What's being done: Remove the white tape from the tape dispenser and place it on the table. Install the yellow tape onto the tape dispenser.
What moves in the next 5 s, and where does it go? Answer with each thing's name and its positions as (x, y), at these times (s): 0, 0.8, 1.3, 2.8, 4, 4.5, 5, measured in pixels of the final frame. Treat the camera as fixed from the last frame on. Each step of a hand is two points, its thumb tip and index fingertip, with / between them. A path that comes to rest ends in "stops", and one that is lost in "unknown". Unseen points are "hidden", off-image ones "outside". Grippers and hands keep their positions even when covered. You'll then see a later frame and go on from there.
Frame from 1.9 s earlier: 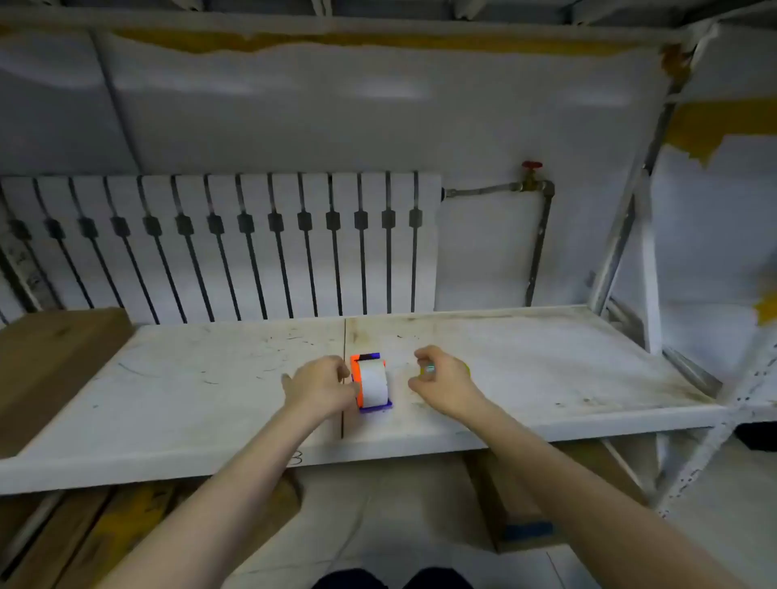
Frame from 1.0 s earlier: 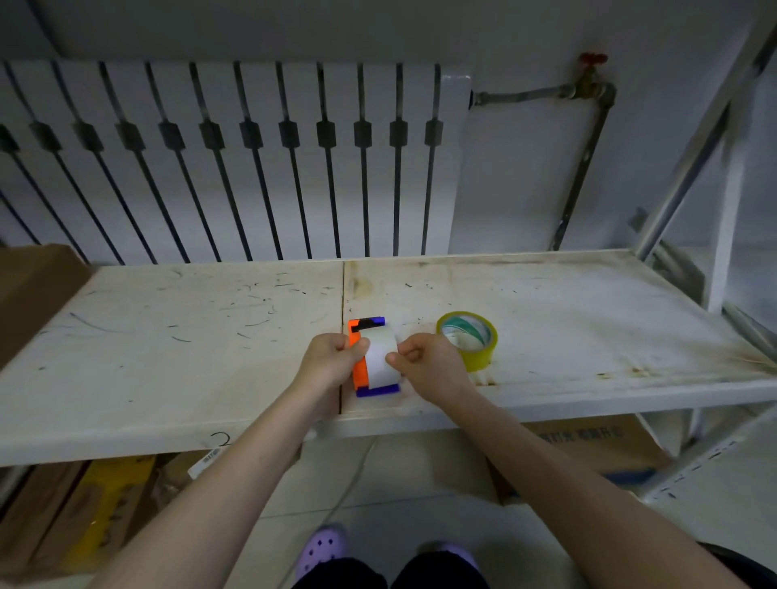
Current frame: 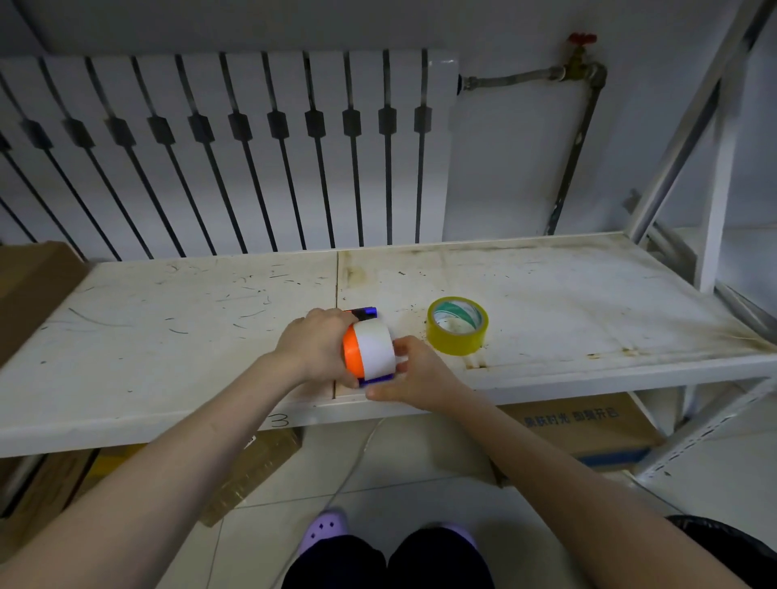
orange and blue tape dispenser: (362, 349) (377, 347) (386, 343) (384, 343) (399, 343) (402, 343) (396, 352)
white tape roll: (375, 347) (392, 328) (488, 292) (557, 317) stops
yellow tape roll: (456, 324) (456, 324) (456, 324) (456, 324) (440, 323) (423, 332) (411, 343)
left hand: (359, 386)/(360, 328) (374, 356)/(367, 292) (370, 359)/(387, 307) (375, 316)/(362, 312) (388, 326)/(383, 327) (403, 327)/(396, 324) (385, 326)/(393, 330)
right hand: (364, 389)/(387, 347) (404, 340)/(409, 338) (507, 301)/(502, 297) (438, 350)/(426, 331) (457, 317)/(451, 326) (435, 326)/(430, 334) (425, 353)/(417, 338)

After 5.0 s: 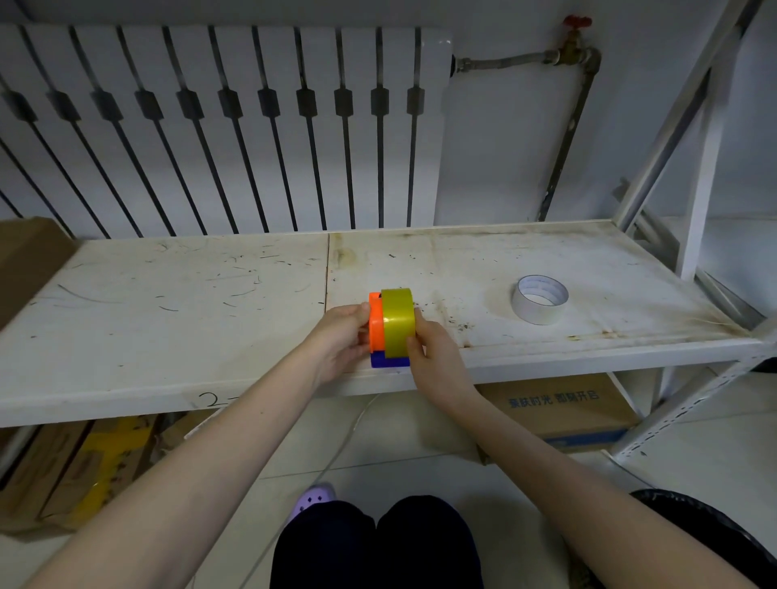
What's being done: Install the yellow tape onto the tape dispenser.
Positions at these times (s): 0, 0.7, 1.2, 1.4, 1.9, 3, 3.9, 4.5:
orange and blue tape dispenser: (382, 330) (386, 337) (391, 336) stops
yellow tape roll: (397, 322) (391, 335) (381, 340) (379, 346) (377, 345) (381, 343) (377, 342) (373, 346)
left hand: (372, 305)/(380, 309) (392, 327)/(397, 328) (376, 337)/(382, 330) (375, 329)/(382, 326) (372, 321)/(385, 322) (374, 333)/(386, 328) (367, 352)/(388, 335) (365, 339)/(380, 335)
right hand: (411, 331)/(403, 317) (417, 330)/(414, 308) (385, 365)/(392, 308) (387, 372)/(384, 326) (377, 353)/(384, 312) (378, 362)/(394, 305) (371, 373)/(393, 313) (366, 376)/(389, 315)

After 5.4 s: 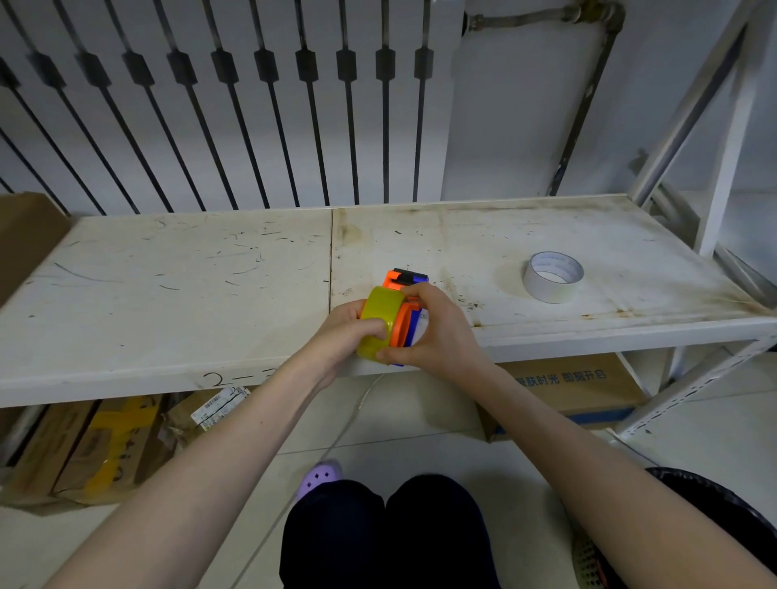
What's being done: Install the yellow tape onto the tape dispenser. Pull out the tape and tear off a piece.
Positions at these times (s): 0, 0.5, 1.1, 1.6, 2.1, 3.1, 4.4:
orange and blue tape dispenser: (404, 315) (398, 312) (401, 316) (404, 314) (403, 312) (397, 317) (388, 316)
yellow tape roll: (380, 323) (376, 333) (379, 336) (384, 334) (389, 334) stops
left hand: (389, 337)/(398, 318) (371, 310)/(375, 312) (376, 311)/(377, 313) (386, 312)/(390, 313) (383, 323)/(386, 324) (384, 333)/(400, 327) (386, 313)/(388, 319)
right hand: (374, 353)/(396, 294) (370, 374)/(390, 301) (371, 379)/(386, 295) (371, 373)/(391, 298) (370, 372)/(395, 296) (387, 342)/(402, 302) (395, 343)/(398, 321)

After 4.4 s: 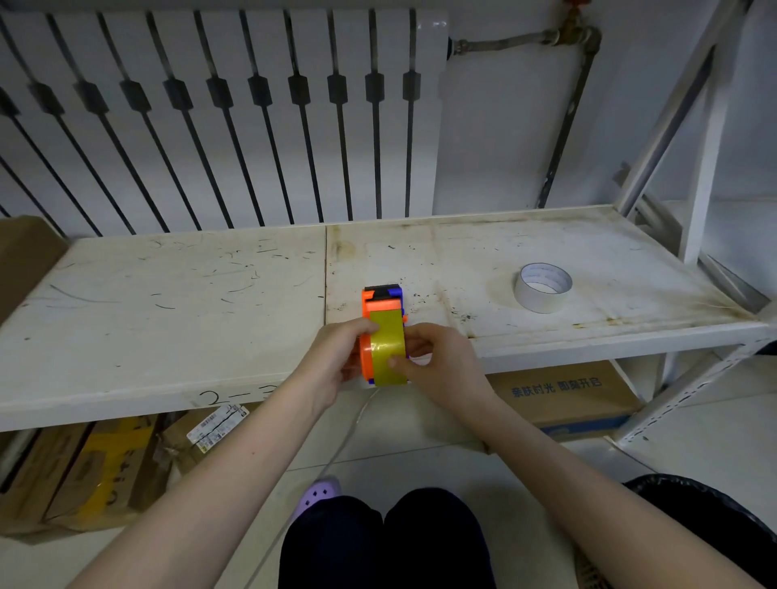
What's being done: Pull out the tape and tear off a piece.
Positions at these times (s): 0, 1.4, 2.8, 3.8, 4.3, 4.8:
yellow tape roll: (387, 346) (387, 338) (395, 333) stops
left hand: (381, 328)/(382, 333) (381, 363)/(386, 300) (392, 353)/(387, 298) (388, 354)/(384, 296) (402, 335)/(387, 329) (405, 346)/(390, 349)
right hand: (390, 357)/(393, 335) (389, 341)/(397, 305) (391, 341)/(399, 302) (406, 300)/(405, 306) (417, 312)/(413, 293) (421, 318)/(418, 298)

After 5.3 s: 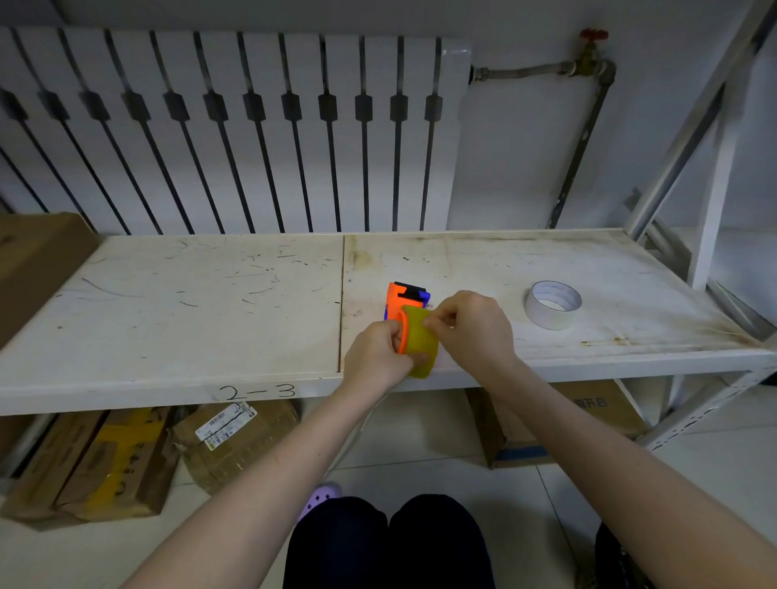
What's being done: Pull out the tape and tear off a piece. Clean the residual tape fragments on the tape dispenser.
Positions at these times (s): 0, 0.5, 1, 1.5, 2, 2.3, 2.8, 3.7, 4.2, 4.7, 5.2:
orange and blue tape dispenser: (404, 319) (399, 344) (407, 332) (410, 337) (408, 351) (407, 347) (393, 350) (406, 351) (429, 348) (425, 355) (427, 357)
yellow tape roll: (419, 340) (410, 343) (423, 337) (412, 328) (402, 334) (402, 330) (388, 330) (381, 341) (369, 332) (370, 330) (373, 326)
left hand: (421, 355)/(408, 349) (423, 330)/(396, 340) (440, 367)/(406, 324) (428, 340)/(394, 328) (422, 327)/(393, 295) (423, 315)/(397, 296) (411, 327)/(389, 290) (374, 355)/(364, 314) (435, 342)/(436, 325) (420, 341)/(444, 336) (425, 340)/(445, 340)
right hand: (428, 314)/(431, 321) (425, 301)/(424, 310) (458, 277)/(452, 284) (439, 270)/(432, 278) (414, 239)/(409, 246) (417, 236)/(412, 241) (452, 213)/(445, 217) (477, 293)/(472, 300) (478, 319)/(481, 329) (483, 333)/(491, 341) (491, 338)/(498, 342)

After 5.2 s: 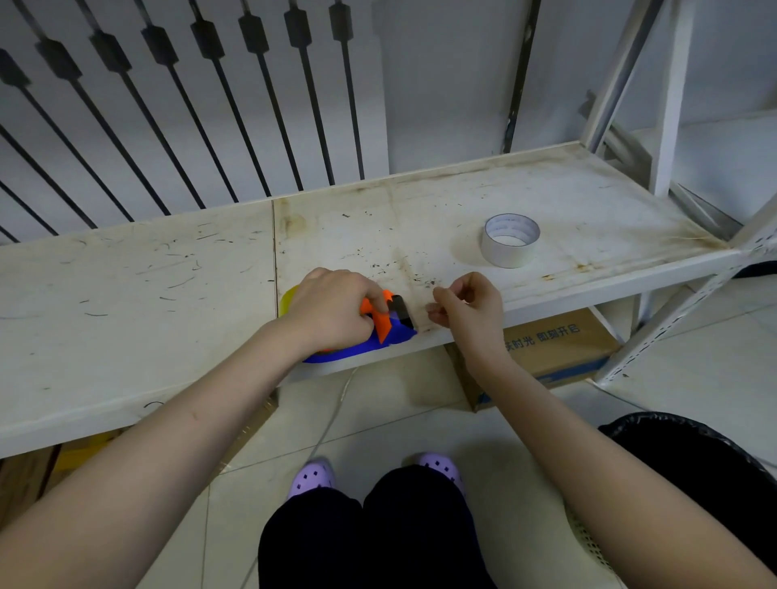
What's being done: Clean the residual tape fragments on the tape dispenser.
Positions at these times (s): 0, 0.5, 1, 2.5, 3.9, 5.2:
orange and blue tape dispenser: (370, 329) (368, 329) (373, 325) (365, 322) (367, 299) (364, 294)
left hand: (364, 310)/(389, 305) (365, 317)/(393, 305) (364, 319)/(391, 295) (368, 317)/(383, 306) (403, 279)/(363, 261) (397, 280)/(360, 256)
right hand: (441, 293)/(449, 296) (437, 298)/(444, 298) (425, 278)/(434, 288) (412, 265)/(420, 268) (406, 205)/(408, 222) (396, 199)/(405, 208)

